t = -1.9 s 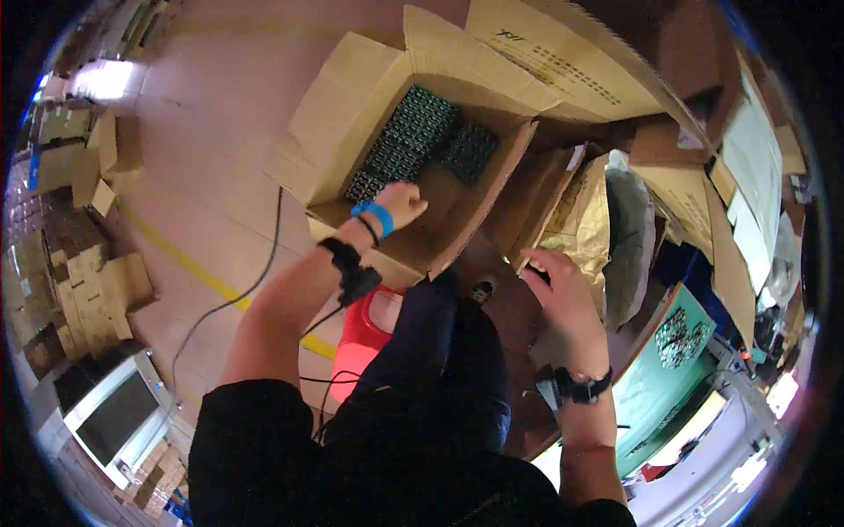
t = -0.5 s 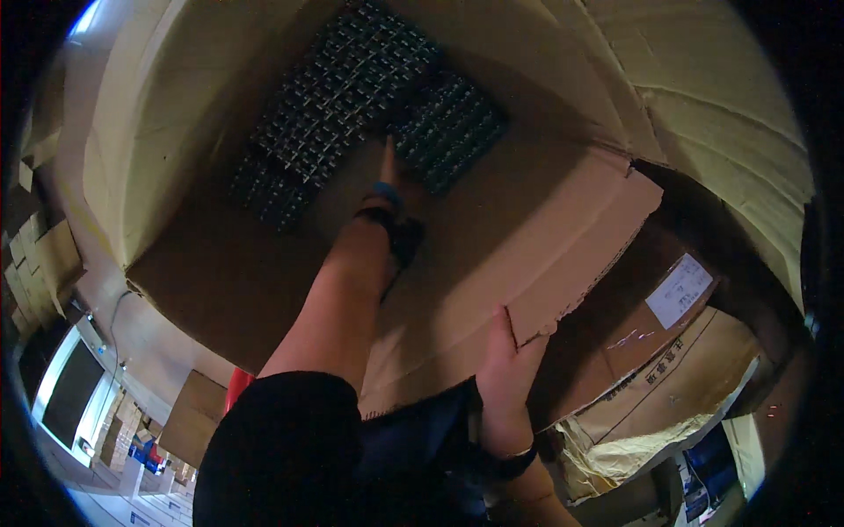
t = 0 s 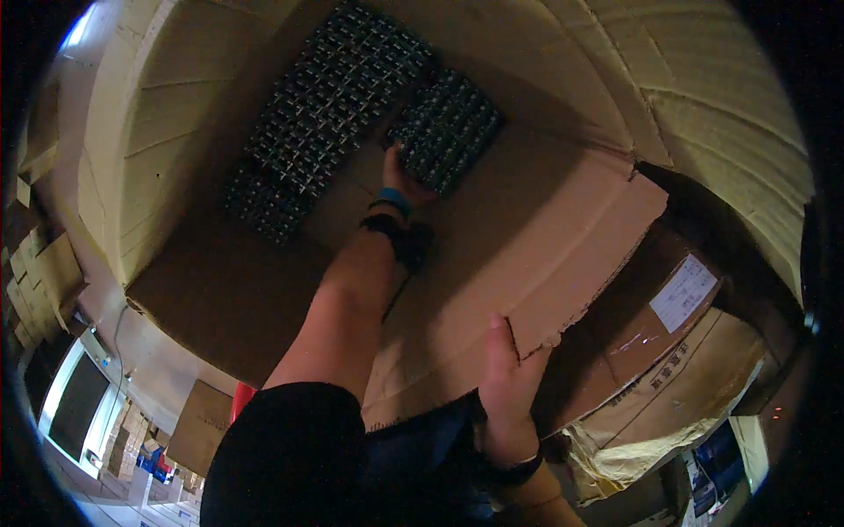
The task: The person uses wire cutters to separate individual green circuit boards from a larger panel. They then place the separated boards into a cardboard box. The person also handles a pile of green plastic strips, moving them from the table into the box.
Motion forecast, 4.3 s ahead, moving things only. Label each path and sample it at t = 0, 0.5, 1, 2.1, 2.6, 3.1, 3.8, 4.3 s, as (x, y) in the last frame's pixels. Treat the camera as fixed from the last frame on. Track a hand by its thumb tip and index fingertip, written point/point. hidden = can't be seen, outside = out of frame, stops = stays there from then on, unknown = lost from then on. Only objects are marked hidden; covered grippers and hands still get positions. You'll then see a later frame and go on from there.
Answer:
stack of green circuit board panels: (446, 129) (446, 132) (413, 182) outside hidden outside outside outside
left hand: (398, 140)/(424, 140) (396, 138)/(422, 138) (378, 172)/(405, 178) outside unknown
right hand: (499, 318)/(507, 298) (500, 319)/(514, 298) (510, 301)/(539, 268) outside/(354, 477) unknown

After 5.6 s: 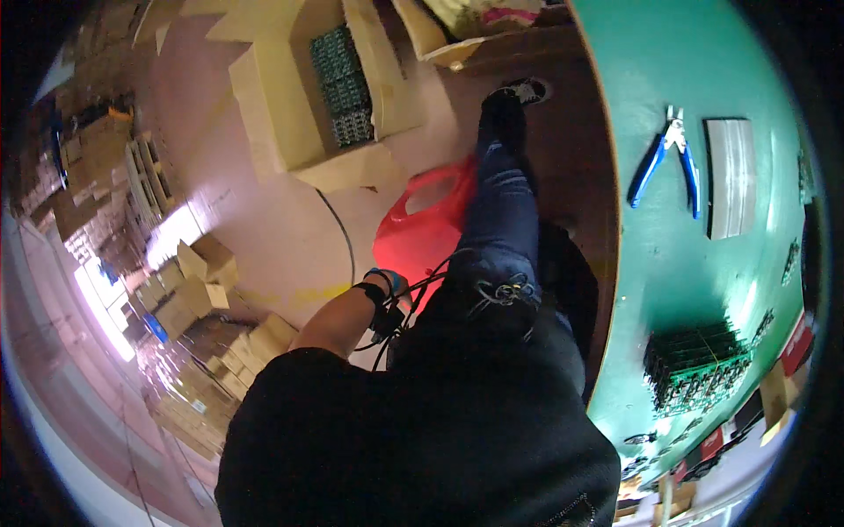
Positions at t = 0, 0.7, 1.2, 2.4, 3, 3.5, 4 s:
red plastic stool: (422, 231) (441, 217) (442, 201) hidden (587, 217) hidden hidden
blue-handled wire cutters: (671, 152) (671, 152) (671, 152) (671, 152) (671, 152) (666, 143) (696, 311)
left hand: (409, 306)/(399, 299) (441, 233)/(440, 194) (442, 202)/(437, 174) (334, 116)/(326, 116) (569, 122)/(576, 143) (665, 93)/(690, 90) (686, 164)/(752, 171)
right hand: (584, 407)/(589, 397) (618, 399)/(622, 390) (626, 419)/(630, 413) (503, 376)/(503, 372) (548, 298)/(553, 297) (618, 162)/(701, 179) (672, 327)/(688, 275)

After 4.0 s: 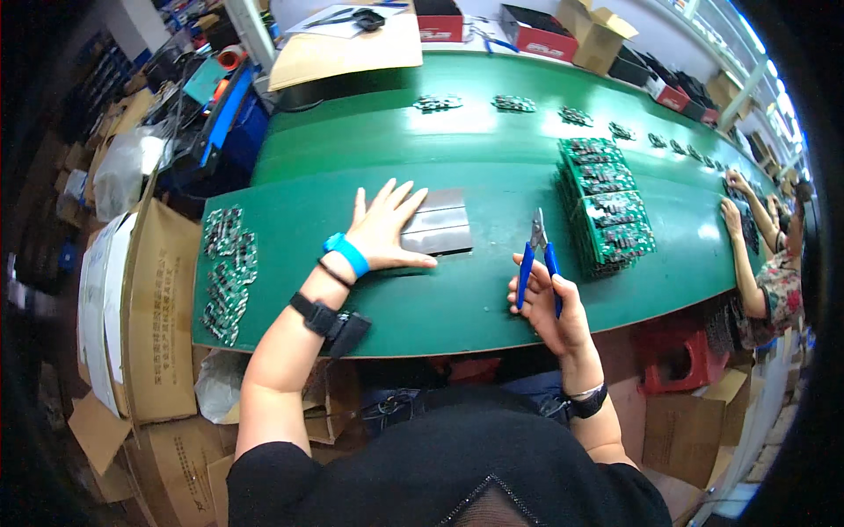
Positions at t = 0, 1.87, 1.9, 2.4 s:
blue-handled wire cutters: (538, 253) (558, 240) stops
grooved metal plate: (430, 224) (411, 222) stops
left hand: (429, 267)/(424, 192) (578, 198)/(578, 144) stops
right hand: (556, 276)/(516, 260) (575, 247)/(533, 230) (575, 247)/(533, 230) (574, 253)/(538, 245)

